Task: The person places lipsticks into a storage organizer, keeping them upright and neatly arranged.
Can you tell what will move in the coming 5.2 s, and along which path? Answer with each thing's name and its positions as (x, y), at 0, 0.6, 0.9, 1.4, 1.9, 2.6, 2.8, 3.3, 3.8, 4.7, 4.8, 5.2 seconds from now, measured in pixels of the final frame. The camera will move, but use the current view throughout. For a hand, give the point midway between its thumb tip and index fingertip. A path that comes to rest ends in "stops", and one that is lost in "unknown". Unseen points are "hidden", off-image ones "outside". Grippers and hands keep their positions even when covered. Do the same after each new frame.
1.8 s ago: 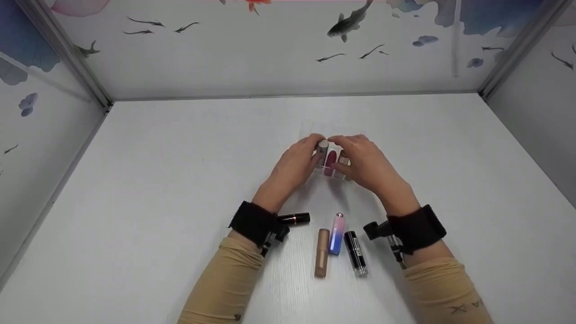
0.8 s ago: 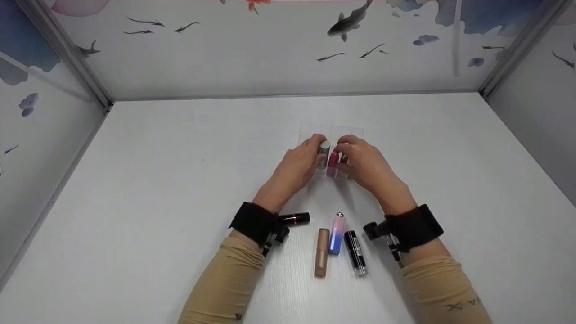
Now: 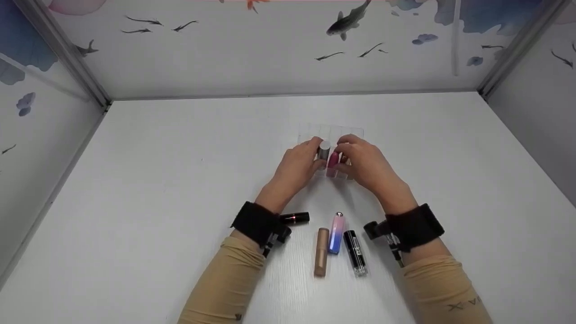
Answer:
slim nude-pink lipstick: hidden hidden hidden hidden hidden hidden hidden (281, 193) (281, 193) (292, 176) (295, 170) (303, 151)
left hand: (328, 155) (328, 156) (328, 156) (328, 155) (329, 156) (328, 157) (329, 153) (315, 157) (288, 182) (300, 176) (303, 170) (313, 152)
right hand: (339, 164) (339, 166) (339, 166) (339, 166) (338, 167) (337, 165) (337, 164) (336, 150) (306, 181) (303, 172) (304, 165) (312, 147)

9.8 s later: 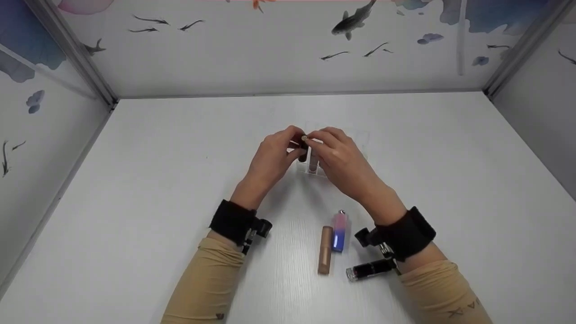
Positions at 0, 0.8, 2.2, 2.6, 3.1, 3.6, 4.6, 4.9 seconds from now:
tan-gold lipstick: (325, 249) (325, 249) (325, 249) (325, 249) (325, 249) (321, 245) (323, 202) (331, 182)
left hand: (310, 145) (308, 150) (307, 145) (313, 196) (321, 235) (322, 252) (322, 207) (330, 187)
right hand: (316, 148) (316, 157) (319, 160) (330, 191) (335, 217) (332, 225) (333, 203) (339, 182)

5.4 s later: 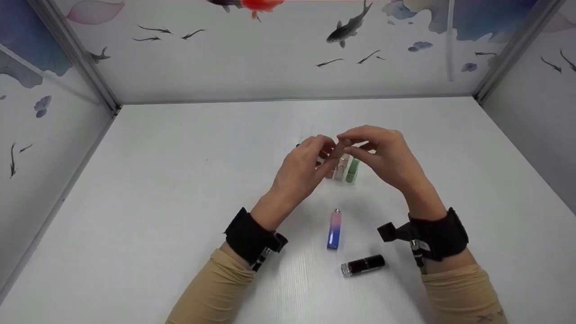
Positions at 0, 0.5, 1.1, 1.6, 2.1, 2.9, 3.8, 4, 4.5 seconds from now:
tan-gold lipstick: (336, 154) (351, 140) (358, 142) (358, 146) (357, 149) stops
left hand: (340, 156) (355, 136) (363, 138) (363, 143) (361, 146) (360, 149) (356, 149) (351, 158) (339, 211)
right hand: (345, 147) (359, 132) (366, 134) (364, 139) (362, 145) (362, 151) (363, 149) (362, 155) (353, 196)

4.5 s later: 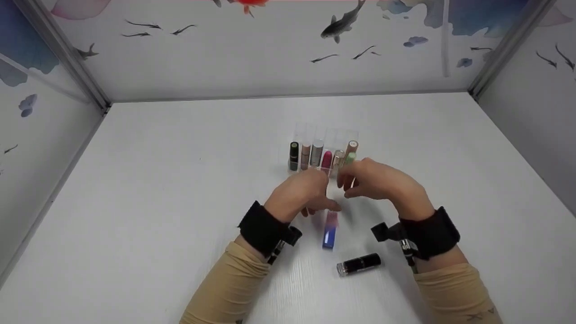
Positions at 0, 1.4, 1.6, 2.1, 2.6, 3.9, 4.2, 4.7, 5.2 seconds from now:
pink and blue gradient lipstick: (330, 229) (334, 197) (340, 178) (345, 141) (345, 138) (343, 147) stops
left hand: (334, 210) (338, 193) (345, 174) (349, 136) (347, 134) (344, 144) stops
right hand: (348, 194) (344, 183) (347, 165) (350, 132) (353, 130) (347, 139) (347, 142) stops

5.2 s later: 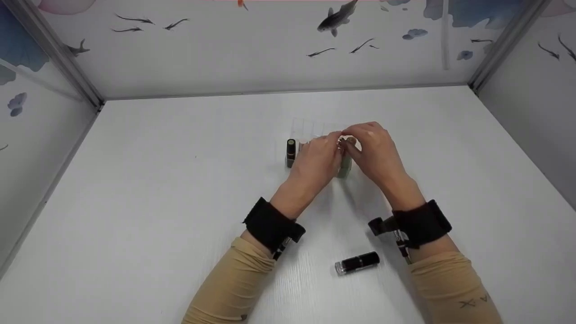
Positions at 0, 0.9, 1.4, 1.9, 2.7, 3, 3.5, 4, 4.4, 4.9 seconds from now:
black lipstick with clear end: (357, 263) (357, 263) (354, 255) (344, 226) (347, 218) (342, 202) (334, 160) (333, 129) (332, 119) (328, 130)
left hand: (344, 143) (349, 235) (339, 254) (330, 231) (343, 220) (339, 205) (337, 163) (339, 131) (337, 119) (331, 123)
right hand: (347, 141) (354, 206) (369, 254) (361, 230) (357, 222) (348, 205) (344, 158) (340, 125) (339, 117) (333, 123)

